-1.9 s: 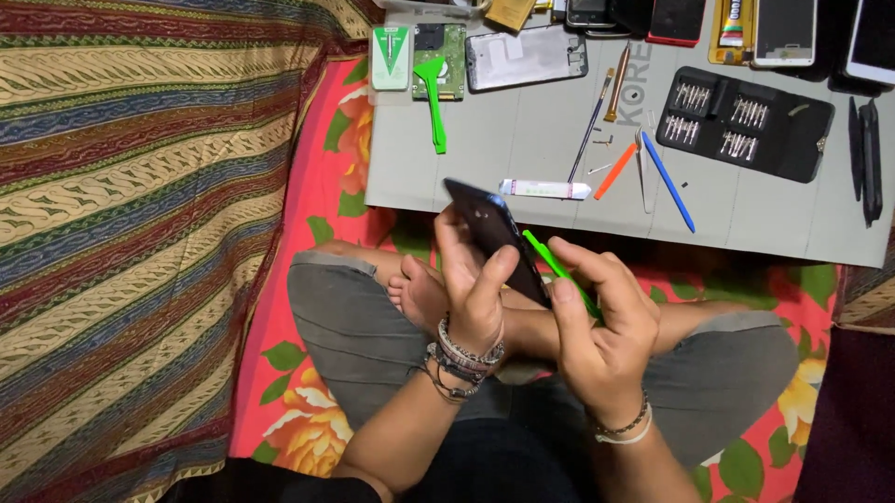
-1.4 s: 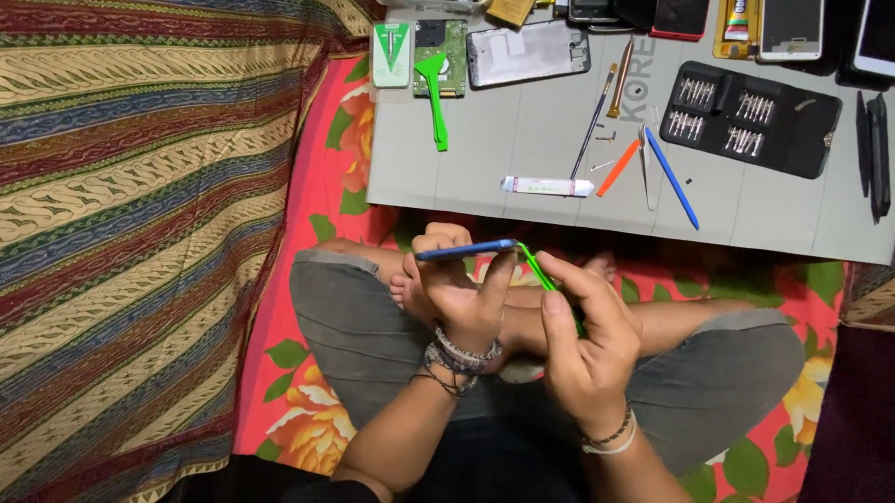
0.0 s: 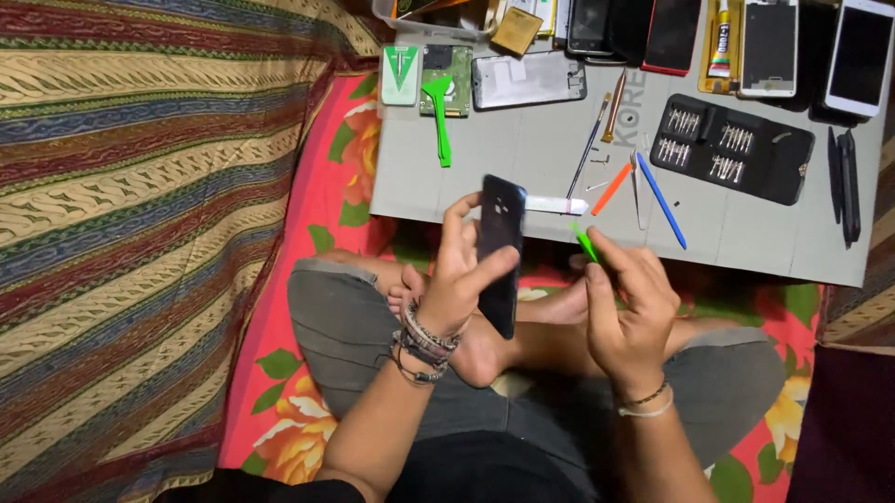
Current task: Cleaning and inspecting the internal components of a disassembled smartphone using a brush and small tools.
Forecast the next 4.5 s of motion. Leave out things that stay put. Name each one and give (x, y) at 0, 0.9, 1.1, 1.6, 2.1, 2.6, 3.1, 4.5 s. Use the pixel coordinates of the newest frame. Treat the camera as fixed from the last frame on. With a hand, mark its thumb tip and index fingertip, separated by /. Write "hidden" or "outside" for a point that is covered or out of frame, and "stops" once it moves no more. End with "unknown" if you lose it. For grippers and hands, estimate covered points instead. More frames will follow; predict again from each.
blue smartphone back housing: (499, 254) (510, 268) (512, 269) (508, 269) (500, 270) (483, 267) (491, 270) (496, 267)
green plastic pry tool: (596, 258) (575, 250) (573, 247) (572, 244) (573, 247) (589, 238) (556, 244) (560, 237)
left hand: (515, 249)/(483, 192) (526, 260)/(509, 202) (529, 264)/(512, 204) (537, 286)/(505, 204) (535, 283)/(480, 194) (505, 273)/(468, 203) (525, 280)/(469, 201) (532, 278)/(475, 198)
right hand: (587, 259)/(587, 230) (585, 248)/(568, 238) (584, 243)/(563, 237) (592, 241)/(560, 235) (590, 240)/(554, 236) (596, 246)/(587, 228) (554, 242)/(546, 231) (554, 233)/(548, 230)

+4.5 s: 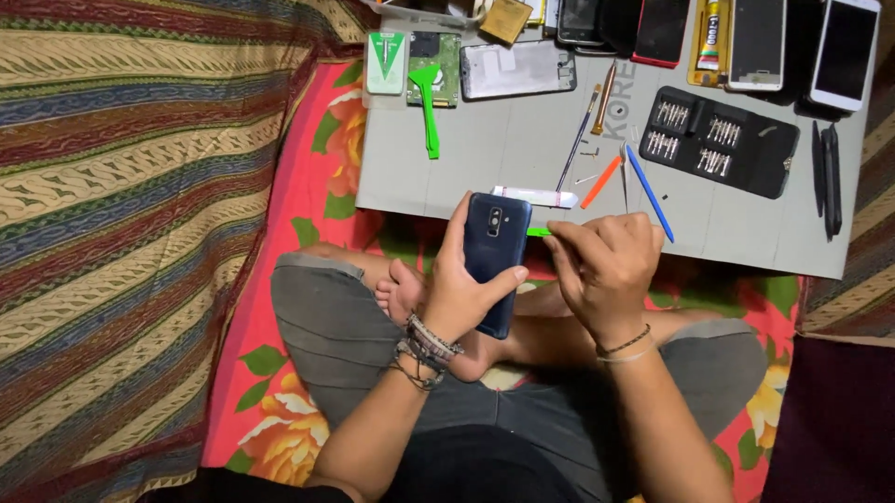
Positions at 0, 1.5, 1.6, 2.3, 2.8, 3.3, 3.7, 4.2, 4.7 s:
blue smartphone back housing: (492, 263) (471, 312) (473, 313) (473, 318) (484, 317) (480, 302) (470, 296) (478, 290) (492, 280)
green plastic pry tool: (559, 233) (536, 233) (556, 219) (524, 236) (517, 252) (539, 227) (523, 244) (503, 266) (511, 268)
left hand: (529, 274)/(473, 191) (454, 267)/(506, 293) (451, 263)/(504, 296) (457, 256)/(521, 312) (473, 265)/(526, 299) (463, 252)/(518, 294) (438, 249)/(508, 290) (446, 250)/(509, 268) (455, 246)/(509, 256)
right hand: (554, 229)/(547, 226) (532, 231)/(531, 230) (559, 219)/(554, 215) (544, 244)/(523, 237) (529, 258)/(526, 253) (545, 229)/(535, 226) (540, 253)/(529, 235) (526, 281)/(508, 260) (530, 281)/(519, 261)

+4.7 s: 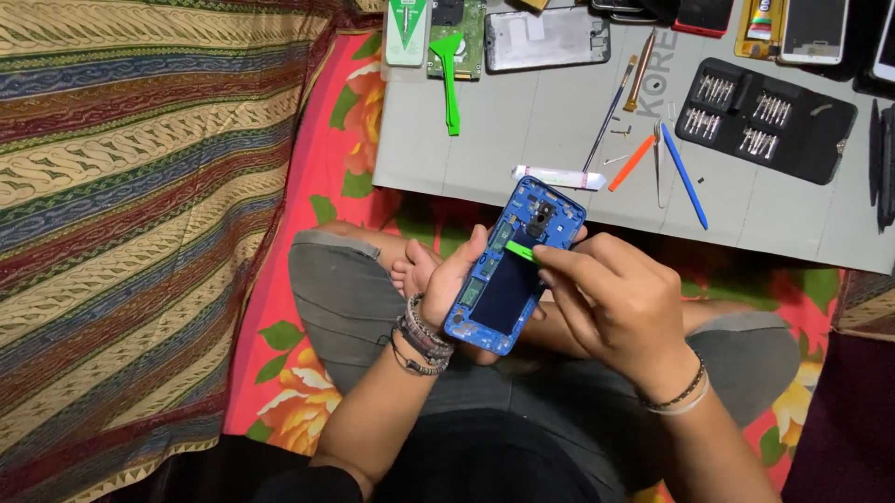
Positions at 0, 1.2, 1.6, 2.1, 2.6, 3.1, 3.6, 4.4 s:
blue smartphone back housing: (513, 265) (513, 284) (524, 287) (493, 266) (512, 276) (502, 268) (516, 276) (502, 280)
green plastic pry tool: (536, 256) (568, 227) (557, 228) (562, 237) (547, 228) (536, 236) (555, 232) (573, 222)
left hand: (476, 229)/(532, 242) (484, 252)/(521, 226) (507, 271)/(523, 218) (449, 255)/(476, 234) (473, 271)/(479, 242) (473, 261)/(459, 232) (489, 263)/(495, 209) (481, 265)/(510, 216)
right hand: (554, 270)/(544, 249) (572, 230)/(559, 219) (557, 236)/(551, 226) (574, 244)/(559, 230) (557, 246)/(545, 231) (545, 251)/(538, 239) (560, 242)/(553, 228) (594, 227)/(570, 229)

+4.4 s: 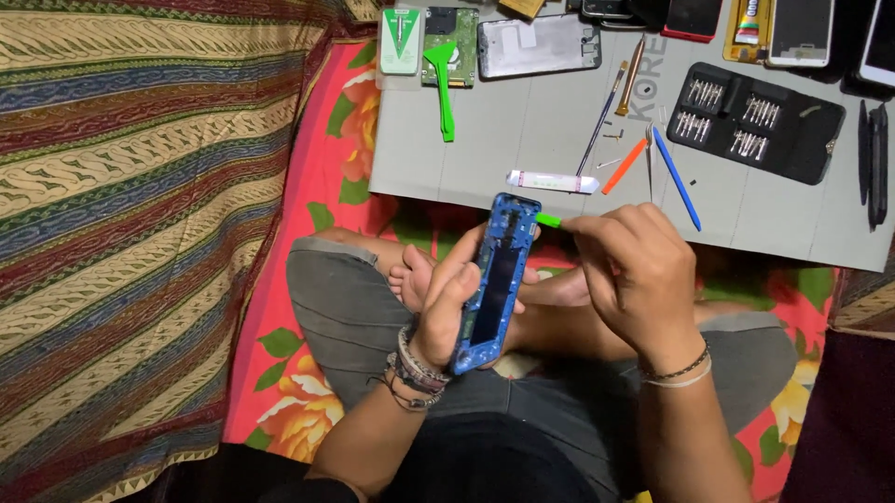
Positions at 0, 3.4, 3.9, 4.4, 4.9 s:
blue smartphone back housing: (496, 284) (492, 260) (493, 257) (488, 257) (504, 278)
green plastic pry tool: (565, 225) hidden hidden hidden (589, 242)
left hand: (475, 269)/(503, 220) (477, 230)/(503, 203) (480, 229)/(508, 203) (466, 229)/(501, 203) (472, 260)/(517, 222)

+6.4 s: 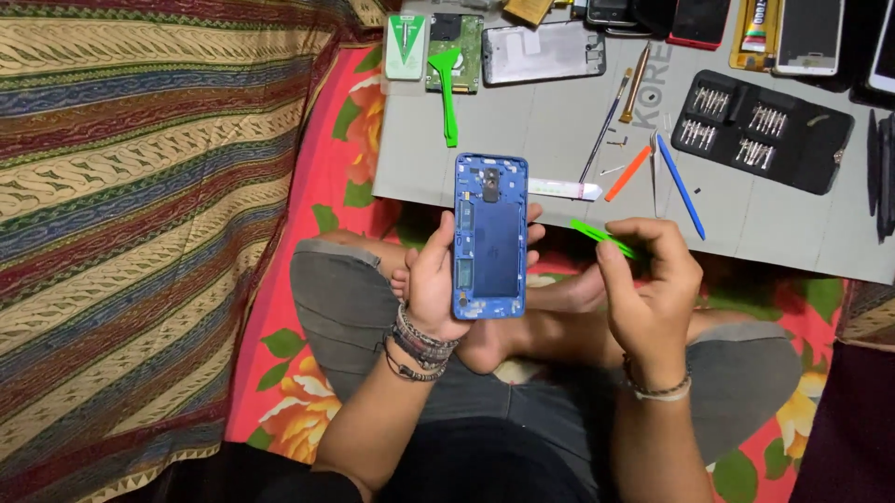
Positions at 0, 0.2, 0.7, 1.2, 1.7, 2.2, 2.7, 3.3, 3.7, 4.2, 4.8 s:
blue smartphone back housing: (489, 238) (492, 234) (500, 232) (526, 230) (521, 210) (552, 262) (543, 266) (525, 281) (511, 280) (495, 272) (508, 277)
green plastic pry tool: (613, 243) (595, 256) (611, 244) (617, 274) (581, 308) (625, 299) (642, 298) (607, 283) (588, 263) (591, 266) (582, 262)
left hand: (446, 209)/(508, 194) (444, 208)/(510, 188) (446, 200)/(522, 182) (475, 200)/(558, 179) (471, 188)/(549, 159) (505, 263)/(563, 212) (508, 276)/(535, 208) (488, 279)/(521, 238) (485, 266)/(502, 226) (464, 261)/(484, 219) (479, 265)/(498, 229)
right hand: (601, 243)/(607, 231) (597, 260)/(601, 232) (612, 276)/(614, 244) (611, 292)/(612, 259) (563, 310)/(572, 293) (608, 297)/(627, 285) (640, 296)/(647, 285) (601, 278)/(600, 271) (578, 255)/(577, 252) (594, 258)/(584, 260) (578, 252)/(572, 259)

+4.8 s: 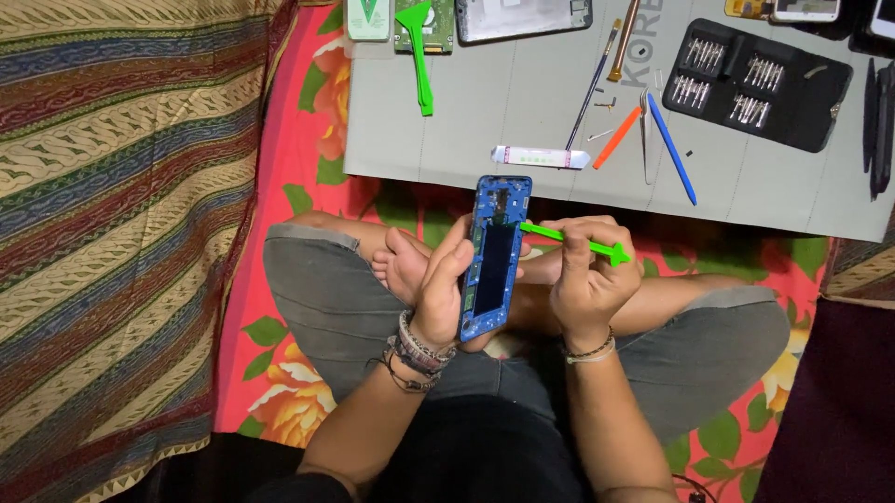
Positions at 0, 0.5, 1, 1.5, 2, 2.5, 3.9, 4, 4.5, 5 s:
blue smartphone back housing: (495, 258) (489, 206) (513, 106) (523, 106) (524, 102) (537, 93) stops
green plastic pry tool: (573, 240) (667, 219) (616, 100) (616, 103) (616, 104) (607, 105) (714, 224) (713, 228) (723, 239) (712, 235)
small metal bracket: (606, 103) (606, 103) hidden hidden hidden hidden (647, 196) (649, 198) (656, 210) (648, 206)
left hand: (464, 245)/(485, 206) (461, 190)/(490, 171) (507, 96)/(503, 70) (514, 101)/(495, 57) (514, 97)/(491, 55) (511, 104)/(494, 69) (633, 211)/(633, 204) (636, 213)/(636, 203) (621, 211)/(648, 207) (630, 222)/(632, 202)
right hand: (569, 229)/(563, 236) (668, 193)/(640, 212) (622, 111)/(612, 97) (623, 110)/(623, 104) (620, 118)/(616, 104) (611, 113)/(614, 105) (646, 210)/(658, 196) (647, 213)/(659, 203) (658, 217)/(671, 213) (653, 216)/(662, 211)

